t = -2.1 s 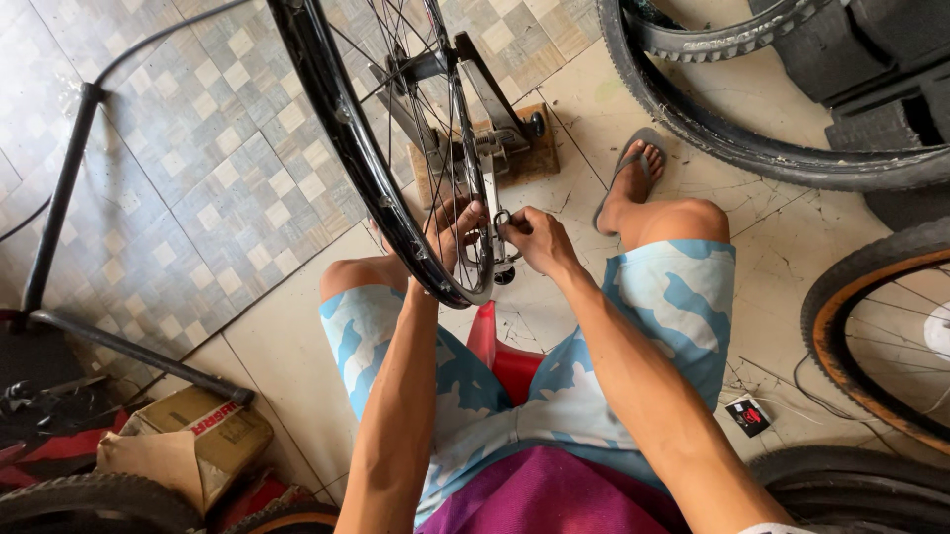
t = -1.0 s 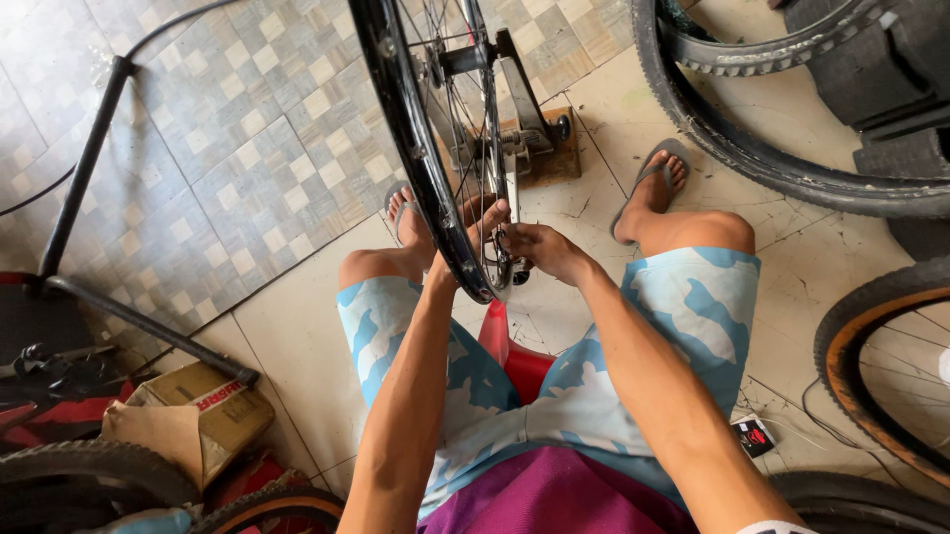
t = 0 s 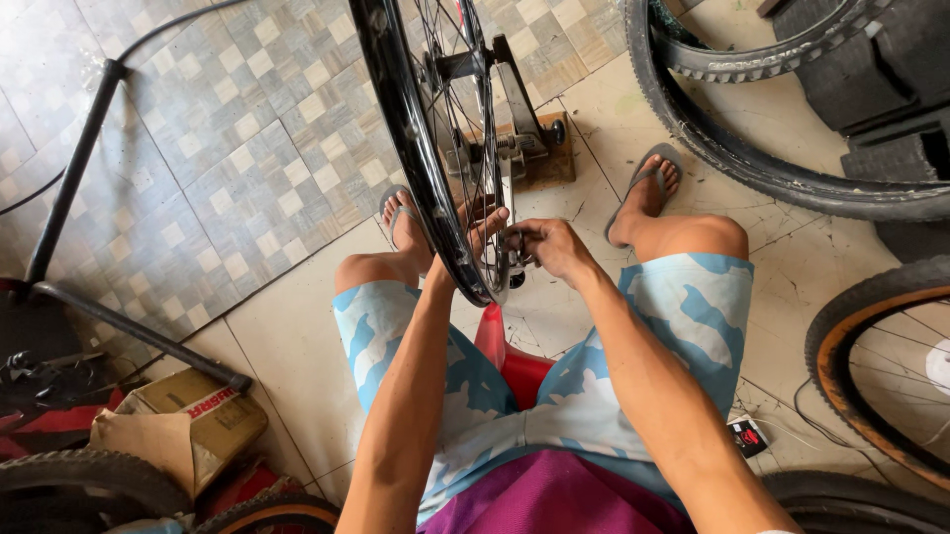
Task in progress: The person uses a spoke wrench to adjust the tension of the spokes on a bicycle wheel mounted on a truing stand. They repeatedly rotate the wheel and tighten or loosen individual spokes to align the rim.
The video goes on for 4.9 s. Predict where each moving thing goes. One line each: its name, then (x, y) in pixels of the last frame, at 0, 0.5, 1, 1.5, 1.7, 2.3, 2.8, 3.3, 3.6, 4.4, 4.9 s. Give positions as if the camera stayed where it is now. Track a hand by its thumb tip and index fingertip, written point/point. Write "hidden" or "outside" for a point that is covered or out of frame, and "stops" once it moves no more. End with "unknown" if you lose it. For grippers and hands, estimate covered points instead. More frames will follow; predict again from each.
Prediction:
black spoked bicycle wheel without tire: (438, 126) (441, 131) (440, 130) (441, 129) (439, 129) (443, 132) (444, 132) (440, 134) (457, 132) (445, 133) (438, 129)
small black loop spoke wrench: (508, 239) (506, 244) (505, 245) (505, 245) (505, 245) (507, 241) (505, 245) (504, 256) (556, 211) (534, 225) (519, 235)
left hand: (505, 210)/(499, 202) (507, 210)/(497, 199) (506, 212)/(496, 197) (507, 213)/(498, 201) (505, 213)/(497, 199) (508, 220)/(497, 194) (508, 216)/(496, 202) (505, 215)/(496, 209) (505, 217)/(493, 216) (476, 210)/(479, 190) (476, 206)/(486, 200)
right hand: (526, 246)/(506, 234) (511, 256)/(497, 249) (495, 251)/(494, 247) (497, 252)/(498, 245) (497, 249)/(492, 245) (492, 248)/(506, 235) (500, 261)/(506, 257) (504, 256)/(510, 261) (563, 205)/(560, 214) (534, 223)/(539, 231) (519, 238)/(529, 242)

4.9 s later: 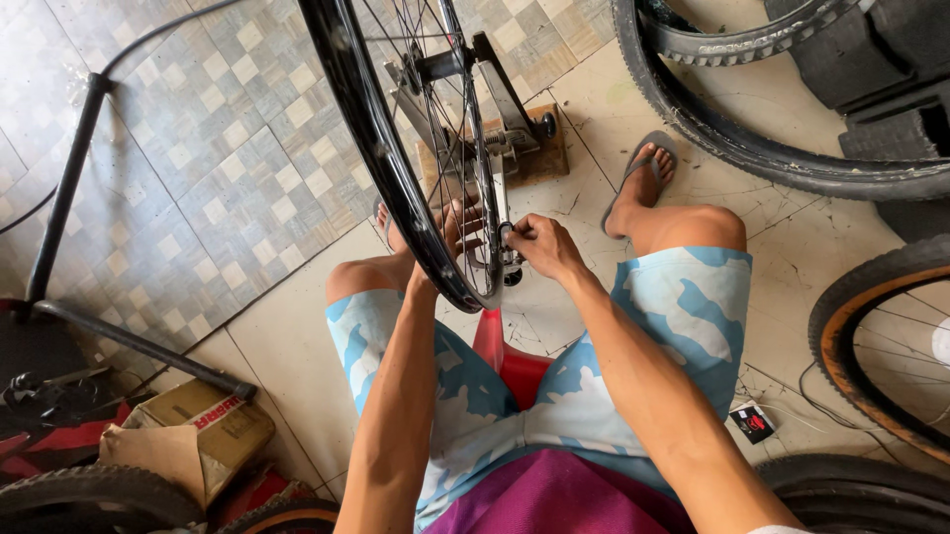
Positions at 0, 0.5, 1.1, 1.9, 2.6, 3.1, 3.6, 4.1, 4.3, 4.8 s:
black spoked bicycle wheel without tire: (419, 131) (424, 130) (419, 129) (421, 130) (422, 128) (423, 128) (422, 130) (442, 129) (465, 121) (516, 112)
small black loop spoke wrench: (506, 233) (500, 238) (500, 244) (507, 215) (493, 244) (499, 244) (506, 232) (541, 220) (533, 220) (519, 226)
left hand: (460, 207)/(471, 199) (476, 229)/(480, 217) (488, 236)/(471, 236) (467, 220)/(463, 213) (482, 228)/(481, 225) (481, 228)/(476, 227) (481, 227)/(479, 230) (474, 223)/(476, 230) (464, 210)/(468, 215) (488, 215)/(479, 213)
right hand: (506, 236)/(517, 239) (496, 242)/(507, 245) (488, 259)/(492, 237) (511, 218)/(515, 220) (490, 250)/(497, 250) (488, 250)/(491, 246) (500, 238)/(504, 223) (540, 216)/(535, 202) (526, 226)/(526, 211) (508, 239)/(510, 213)

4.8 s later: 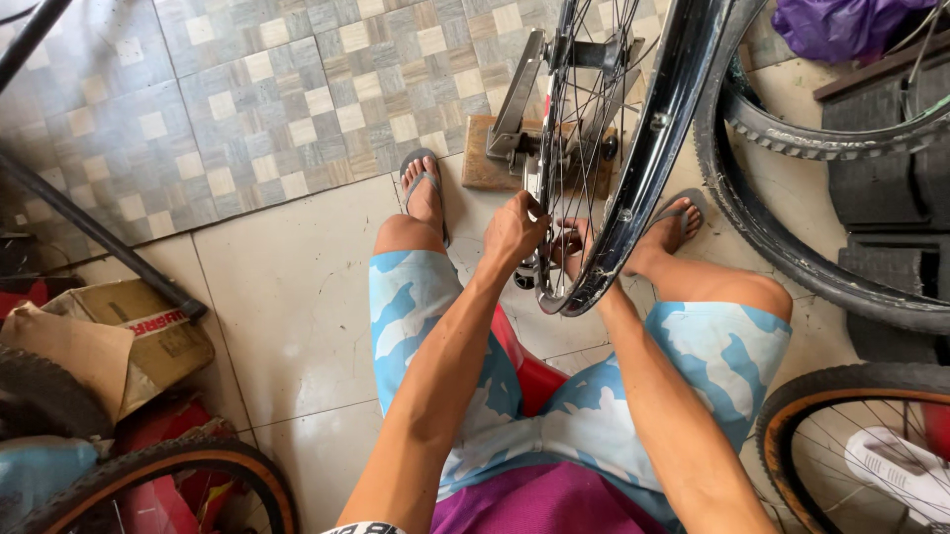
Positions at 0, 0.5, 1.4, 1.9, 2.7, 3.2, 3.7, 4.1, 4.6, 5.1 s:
black spoked bicycle wheel without tire: (610, 129) (613, 128) (548, 124) (537, 112) (530, 111) (552, 123) (607, 127) (619, 122) (604, 126) (592, 131)
small black loop spoke wrench: (567, 237) (558, 244) (556, 257) (588, 240) (556, 240) (568, 246) (566, 242) (564, 240) (573, 235) (582, 229)
left hand: (547, 217)/(535, 211) (551, 235)/(544, 228) (537, 207)/(540, 200) (543, 204)/(547, 191) (542, 220)/(534, 231) (544, 233)/(536, 224) (561, 235)/(536, 241) (557, 220)/(536, 227) (555, 220)/(526, 239) (549, 148)/(551, 128)
right hand: (553, 246)/(562, 222) (544, 251)/(547, 213) (547, 256)/(548, 251) (586, 234)/(586, 220) (555, 251)/(549, 234) (558, 256)/(556, 231) (581, 231)/(562, 221) (552, 250)/(557, 217) (580, 231)/(559, 235) (571, 226)/(571, 227)

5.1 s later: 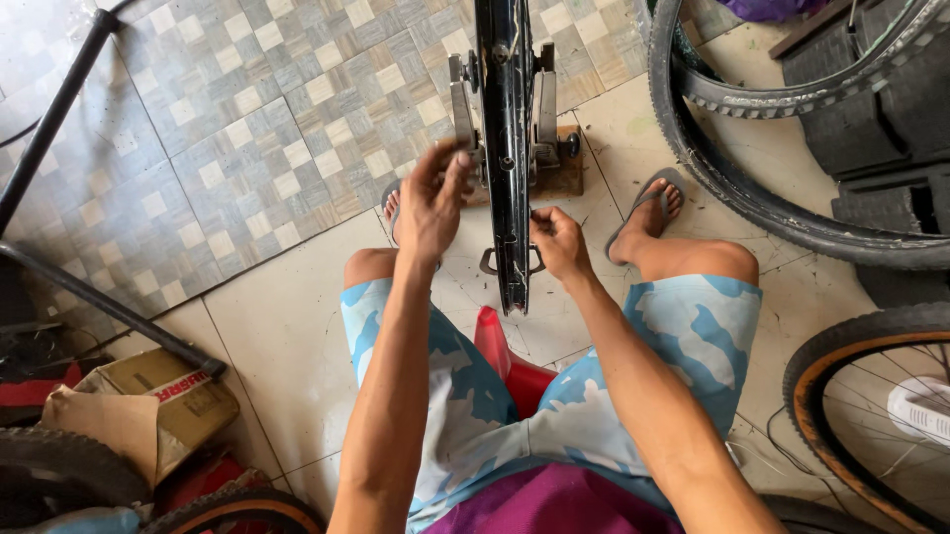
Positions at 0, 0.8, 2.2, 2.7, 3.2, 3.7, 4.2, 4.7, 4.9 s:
black spoked bicycle wheel without tire: (506, 131) (508, 126) (485, 129) (451, 123) (446, 121) (445, 120) (456, 116) (445, 119) (446, 118)
small black loop spoke wrench: (539, 223) (581, 218) (520, 234) (520, 238) (515, 244) (511, 237) (528, 222) (552, 217) (552, 219)
left hand: (466, 155)/(469, 135) (478, 106)/(485, 77) (477, 210)/(490, 215) (507, 229)/(500, 225) (503, 230)/(482, 237) (511, 235)/(482, 243) (495, 192)/(494, 196) (481, 180)/(470, 173) (493, 197)/(481, 178)
right hand: (527, 222)/(528, 223) (565, 210)/(568, 213) (519, 242)/(525, 242) (511, 241)/(513, 239) (506, 252)/(515, 216) (506, 245)/(511, 221) (527, 222)/(523, 212) (552, 210)/(548, 202) (548, 215)/(543, 208)

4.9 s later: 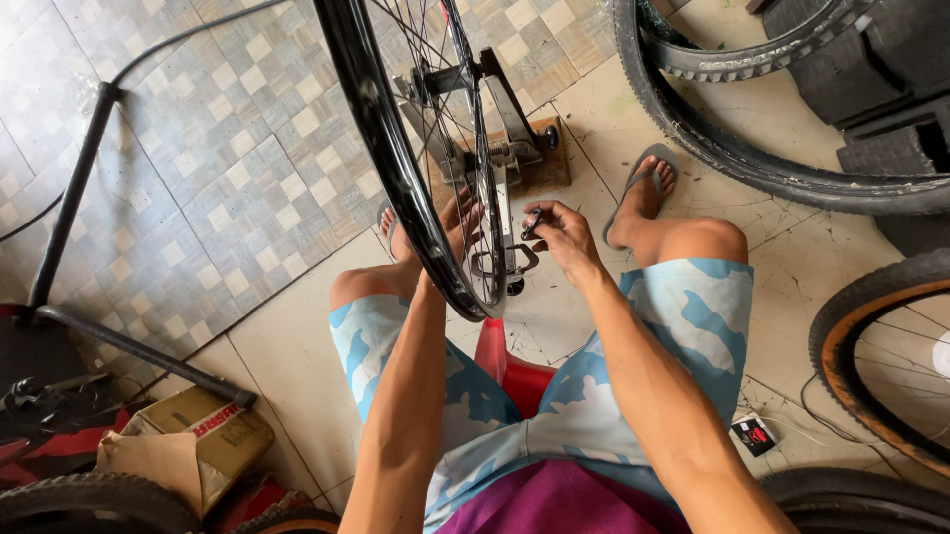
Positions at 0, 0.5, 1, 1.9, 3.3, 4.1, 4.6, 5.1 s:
small black loop spoke wrench: (536, 223) (506, 246) (495, 249) (495, 254) (494, 254) (494, 257) (498, 253) (513, 243)
left hand: (478, 208)/(468, 190) (480, 211)/(471, 190) (490, 226)/(474, 246) (462, 214)/(467, 216) (479, 235)/(469, 249) (488, 249)/(477, 254) (491, 242)/(474, 252) (476, 215)/(484, 227)
right hand: (531, 220)/(526, 213) (505, 252)/(496, 242) (505, 258)/(489, 236) (493, 264)/(495, 248) (503, 273)/(488, 224) (491, 265)/(486, 221) (496, 269)/(493, 219) (502, 247)/(508, 248)

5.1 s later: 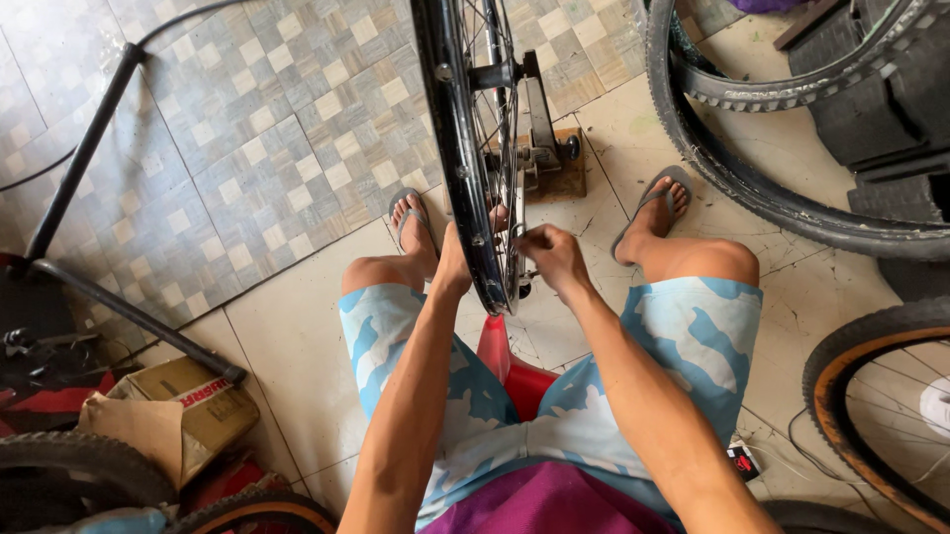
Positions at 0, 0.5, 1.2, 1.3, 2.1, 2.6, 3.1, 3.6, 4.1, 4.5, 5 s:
black spoked bicycle wheel without tire: (469, 138) (498, 140) (506, 134) (514, 132) (549, 125) (522, 130) (482, 139) (512, 132) (520, 127) (521, 126) (528, 124)
small black loop spoke wrench: (527, 242) (558, 214) (590, 219) hidden hidden hidden hidden hidden hidden hidden hidden
left hand: (500, 208)/(503, 222) (479, 183)/(464, 162) (477, 171)/(490, 177) (483, 179)/(497, 187) (504, 192)/(504, 190) (493, 185)/(490, 195) (424, 139)/(432, 148) (455, 169)/(459, 176) (465, 180)/(468, 188) (469, 186)/(471, 197) (471, 192)/(472, 203)
right hand: (516, 244)/(521, 246) (556, 216)/(561, 219) (569, 221)/(570, 220) (570, 220)/(569, 218) (566, 221)/(562, 227) (567, 220)/(563, 222) (567, 223)/(562, 221) (567, 222)/(564, 223) (567, 225)/(567, 225) (569, 229)/(573, 232) (564, 228)/(565, 227)

